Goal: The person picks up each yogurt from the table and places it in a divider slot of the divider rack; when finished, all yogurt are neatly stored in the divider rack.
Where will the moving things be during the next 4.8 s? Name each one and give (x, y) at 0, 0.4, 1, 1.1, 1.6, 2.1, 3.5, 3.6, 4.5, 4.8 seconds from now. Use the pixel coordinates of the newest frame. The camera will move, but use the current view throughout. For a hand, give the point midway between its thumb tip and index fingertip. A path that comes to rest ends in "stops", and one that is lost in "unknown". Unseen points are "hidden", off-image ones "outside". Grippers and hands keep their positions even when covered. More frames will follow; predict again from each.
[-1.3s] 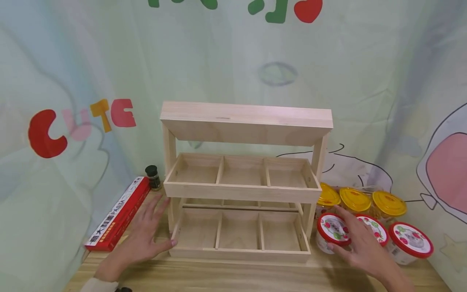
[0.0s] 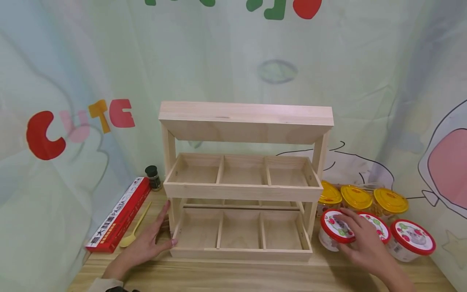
white yogurt cup with red lid: (336, 230) (337, 229) (336, 230) (334, 230) (322, 232) (311, 232) (277, 223) (275, 222) (253, 221) (246, 221)
right hand: (323, 231) (325, 229) (322, 227) (321, 227) (309, 229) (299, 228) (267, 220) (265, 219) (244, 220) (236, 221)

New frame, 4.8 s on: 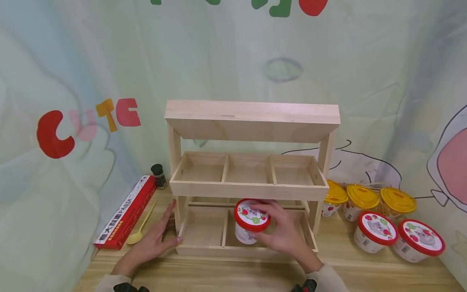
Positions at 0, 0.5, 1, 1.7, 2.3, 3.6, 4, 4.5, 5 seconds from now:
white yogurt cup with red lid: (251, 220) (238, 219) (225, 220) (212, 219) (207, 224) (202, 227) stops
right hand: (241, 219) (228, 218) (215, 219) (202, 217) (199, 224) (199, 233) (209, 228) (230, 229) (248, 230)

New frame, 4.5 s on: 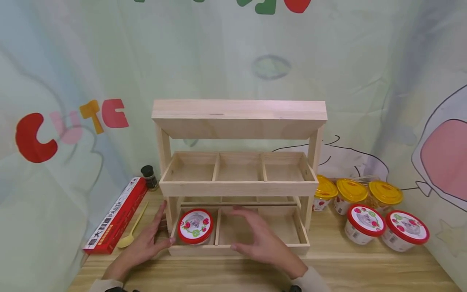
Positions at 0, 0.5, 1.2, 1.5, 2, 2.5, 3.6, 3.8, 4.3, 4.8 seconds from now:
right hand: (222, 228) (240, 228) (260, 224) (271, 224) (295, 223) (318, 220) (350, 216) (351, 215) (349, 214) (345, 217)

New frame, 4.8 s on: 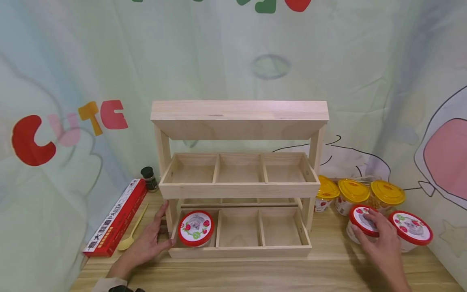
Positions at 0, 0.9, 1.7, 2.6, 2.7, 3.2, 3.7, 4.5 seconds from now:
white yogurt cup with red lid: (366, 225) (365, 224) (353, 223) (333, 225) (331, 225) (317, 227) (301, 227) (279, 222)
right hand: (347, 218) (349, 218) (337, 217) (319, 220) (318, 221) (304, 224) (288, 226) (267, 223)

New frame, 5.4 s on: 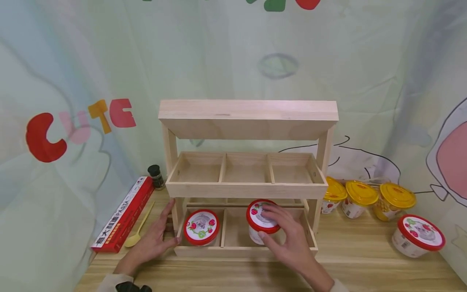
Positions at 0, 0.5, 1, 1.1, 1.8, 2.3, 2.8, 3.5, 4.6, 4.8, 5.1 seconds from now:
white yogurt cup with red lid: (263, 221) (255, 220) (250, 224) (249, 225) (248, 227) stops
right hand: (252, 223) (244, 224) (239, 228) (238, 229) (236, 235) (246, 232) (263, 229) (298, 229) (354, 213) (362, 214) (369, 214)

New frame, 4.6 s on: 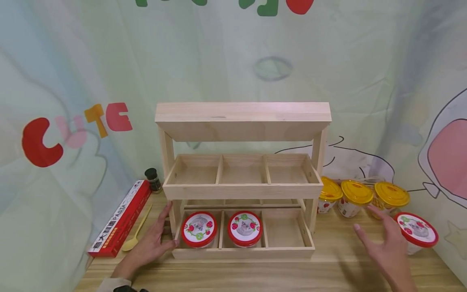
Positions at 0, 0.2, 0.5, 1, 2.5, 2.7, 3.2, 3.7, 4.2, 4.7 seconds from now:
white yogurt cup with red lid: (414, 233) (414, 233) (414, 233) (414, 233) (410, 232) (409, 232) (408, 229) (396, 220) (385, 217) (373, 218)
right hand: (349, 212) (357, 212) (365, 213) (381, 212) (394, 224) (394, 224) (392, 221) (382, 214) (370, 210) (357, 210)

